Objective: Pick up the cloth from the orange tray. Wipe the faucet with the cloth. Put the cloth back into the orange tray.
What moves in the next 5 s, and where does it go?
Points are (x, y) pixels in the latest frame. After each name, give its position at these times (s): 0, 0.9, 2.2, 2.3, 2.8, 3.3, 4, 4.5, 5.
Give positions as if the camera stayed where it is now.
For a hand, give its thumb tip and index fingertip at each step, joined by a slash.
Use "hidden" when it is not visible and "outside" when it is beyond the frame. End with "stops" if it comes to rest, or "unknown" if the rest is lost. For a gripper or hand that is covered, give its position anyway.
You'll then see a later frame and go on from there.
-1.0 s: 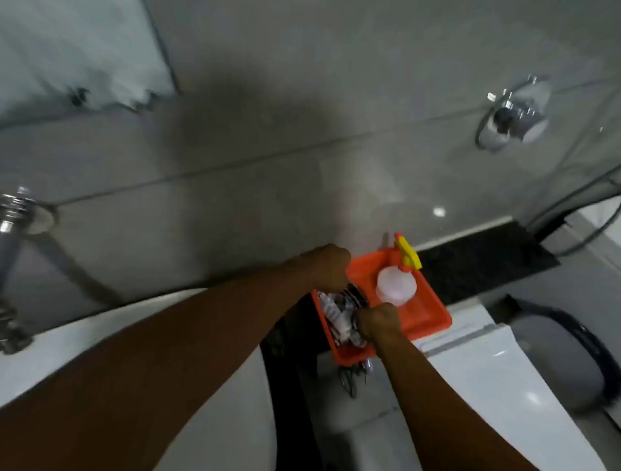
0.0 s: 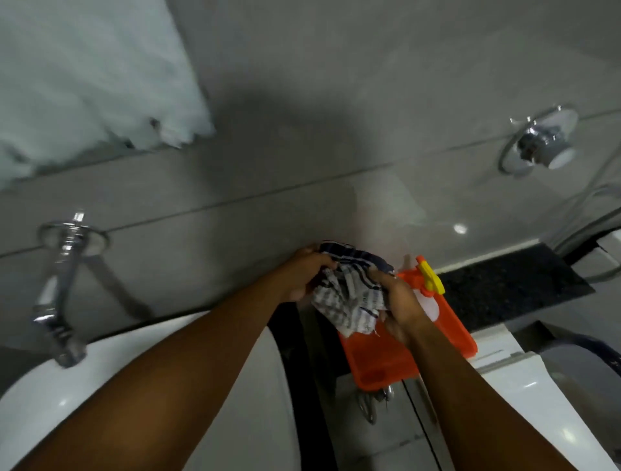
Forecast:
striped grey and navy cloth: (350, 290) (69, 276) (113, 274) (102, 303) (97, 376) (112, 283) (92, 367) (127, 437) (303, 386)
left hand: (336, 267)/(340, 263) (10, 253)/(5, 263) (83, 255)/(57, 250) (82, 284)/(60, 278) (55, 345)/(98, 330) (102, 236)/(92, 244) (61, 345)/(101, 324) (65, 432)/(106, 414) (265, 381)/(278, 366)
right hand: (364, 275)/(356, 274) (70, 254)/(97, 246) (174, 224)/(146, 183) (173, 224)/(146, 181) (173, 224)/(141, 182) (171, 227)/(147, 183) (170, 232)/(146, 183) (127, 395)/(132, 384) (324, 349)/(314, 351)

